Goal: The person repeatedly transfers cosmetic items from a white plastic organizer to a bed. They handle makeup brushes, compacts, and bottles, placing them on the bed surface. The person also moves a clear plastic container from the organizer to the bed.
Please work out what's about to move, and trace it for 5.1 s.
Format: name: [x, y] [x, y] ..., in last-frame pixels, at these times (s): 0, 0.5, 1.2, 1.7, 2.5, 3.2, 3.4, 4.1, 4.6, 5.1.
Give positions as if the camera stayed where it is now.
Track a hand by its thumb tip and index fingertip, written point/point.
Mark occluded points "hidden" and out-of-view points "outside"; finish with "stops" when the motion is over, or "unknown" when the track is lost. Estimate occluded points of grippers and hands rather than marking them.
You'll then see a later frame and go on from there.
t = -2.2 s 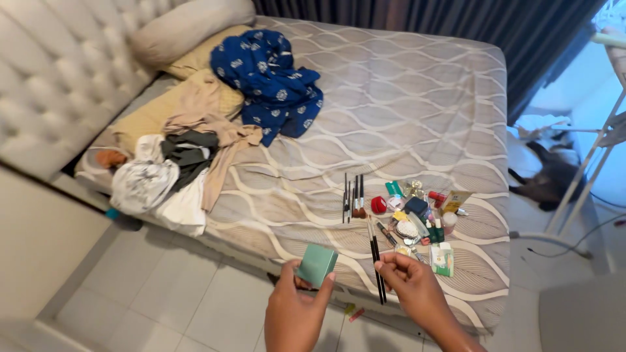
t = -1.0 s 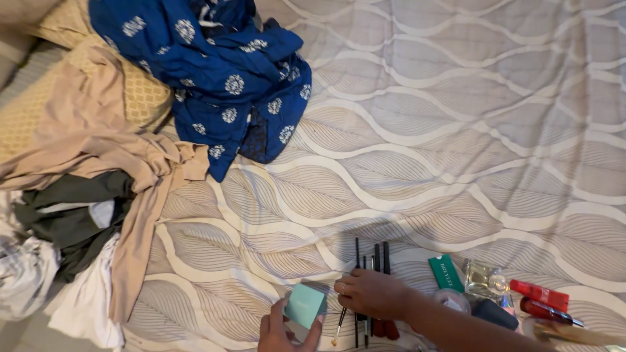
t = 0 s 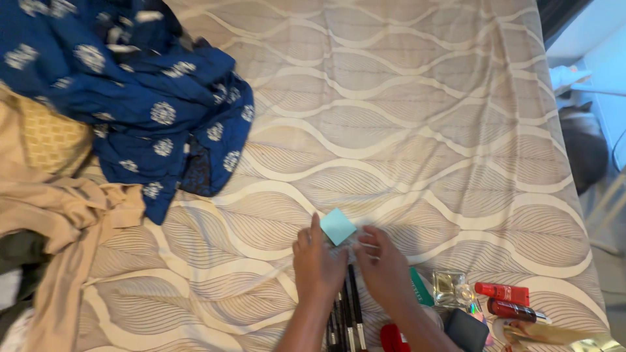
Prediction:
teal square compact: [337, 226] [398, 238] stops
left hand: [347, 250]/[313, 212] [301, 343]/[273, 312] unknown
right hand: [359, 248]/[367, 229] [381, 288]/[386, 252] outside unknown

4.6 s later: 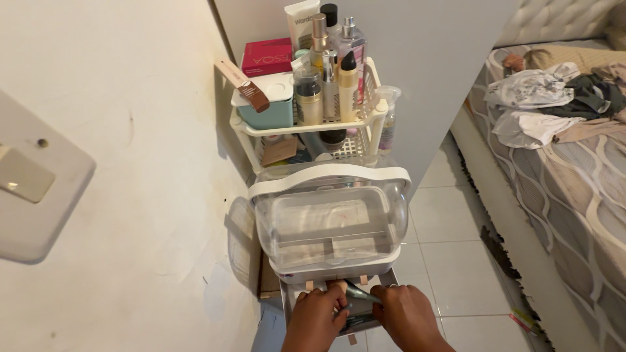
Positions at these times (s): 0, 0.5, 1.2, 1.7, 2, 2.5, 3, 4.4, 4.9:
small blue makeup brush: [328, 296] [338, 307] [480, 323] [594, 317] [616, 297] [610, 254] hidden outside hidden
powder brush and fan brush bunch: [360, 293] [379, 299] [543, 323] outside outside outside [620, 270] outside hidden
left hand: [346, 316]/[342, 306] [329, 288]/[333, 285] [482, 299]/[480, 296] [597, 296]/[590, 293] [619, 278]/[612, 276] [621, 245]/[612, 242] [597, 236]/[590, 233] outside outside
right hand: [380, 308]/[379, 301] [399, 316]/[392, 303] [553, 351]/[557, 343] outside outside outside [620, 273]/[621, 277] outside outside

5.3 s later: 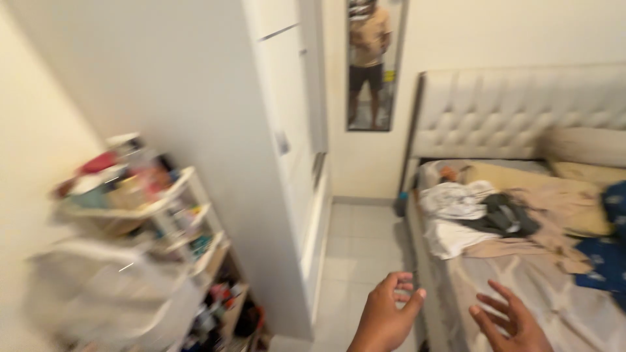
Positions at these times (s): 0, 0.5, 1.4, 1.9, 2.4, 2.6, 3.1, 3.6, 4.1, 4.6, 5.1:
teal tweezers: hidden hidden hidden hidden hidden hidden hidden outside outside [195, 350] [196, 347]
left hand: [424, 295]/[409, 279] outside/[230, 343] outside outside outside outside outside outside outside outside outside
right hand: [476, 312]/[492, 286] [310, 348]/[325, 305] outside outside outside outside outside outside outside outside outside

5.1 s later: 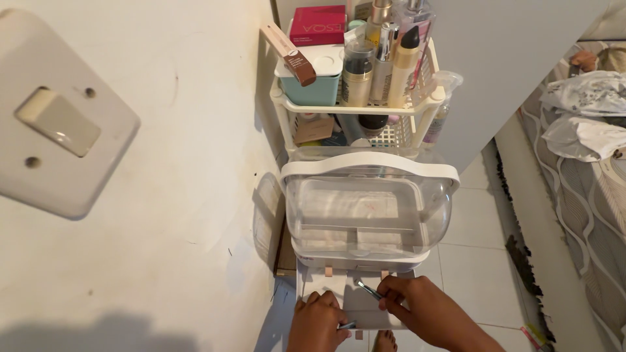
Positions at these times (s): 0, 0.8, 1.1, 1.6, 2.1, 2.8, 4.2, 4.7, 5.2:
star sticker sheet with thin blue tools: [344, 326] [342, 320] [337, 308] [328, 288] [393, 298] outside outside outside outside
teal tweezers: [370, 290] [371, 292] [374, 296] [415, 284] [537, 295] outside outside outside outside
left hand: [345, 340]/[342, 329] [342, 331]/[335, 321] [335, 317]/[333, 308] [310, 314]/[302, 311] [356, 309]/[355, 305] outside outside outside outside
right hand: [384, 305]/[383, 298] [383, 307]/[383, 299] [382, 311]/[384, 305] [419, 292]/[404, 294] [552, 300]/[514, 293] outside outside outside outside

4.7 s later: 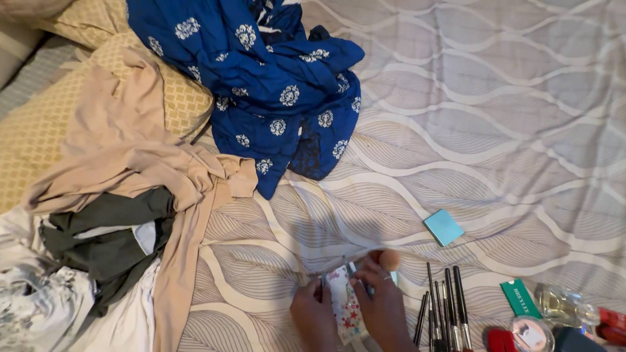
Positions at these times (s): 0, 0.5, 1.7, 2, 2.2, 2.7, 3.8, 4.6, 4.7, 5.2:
right hand: [354, 280]/[359, 274] [365, 287]/[371, 276] unknown

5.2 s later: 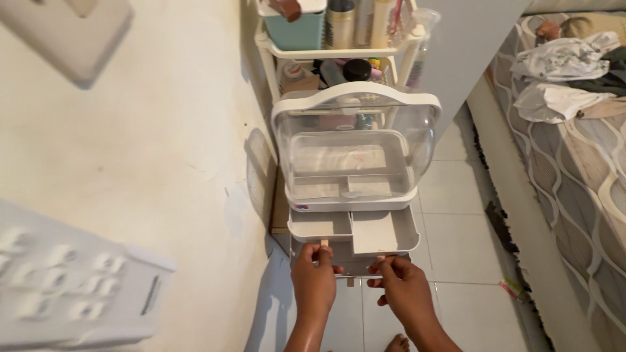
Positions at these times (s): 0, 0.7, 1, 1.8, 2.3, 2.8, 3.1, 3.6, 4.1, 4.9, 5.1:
white cosmetic organizer with clear lid: [352, 156] [352, 156] [352, 156] [352, 156] [352, 156] [354, 164] [350, 178] [361, 203] outside outside outside
small white drawer with pink tab: [321, 226] [315, 233] [319, 224] [329, 233] [329, 233] [323, 230] [320, 238] [323, 258] hidden hidden hidden
small white drawer with pink tab: [384, 233] [373, 217] [381, 235] [383, 221] [383, 221] [378, 219] [375, 235] [383, 278] hidden hidden hidden
wide white drawer with pink tab: [350, 263] [350, 263] [350, 263] [350, 263] [352, 261] [350, 228] [346, 240] [349, 274] hidden hidden hidden
left hand: [323, 247]/[330, 254] [321, 255]/[328, 263] [325, 235]/[332, 237] [322, 255]/[333, 257] [320, 253]/[337, 257] [319, 249]/[341, 255] [313, 249]/[343, 250] [314, 253]/[345, 255] [382, 233]/[414, 246] [543, 195]/[577, 225] [567, 181]/[600, 214]
right hand: [381, 257]/[373, 269] [375, 231]/[369, 245] [386, 258]/[381, 271] [378, 252]/[387, 247] [351, 142]/[353, 115] [332, 139]/[343, 125] [320, 138]/[345, 135] [332, 138]/[365, 133] [546, 124]/[586, 129] outside outside

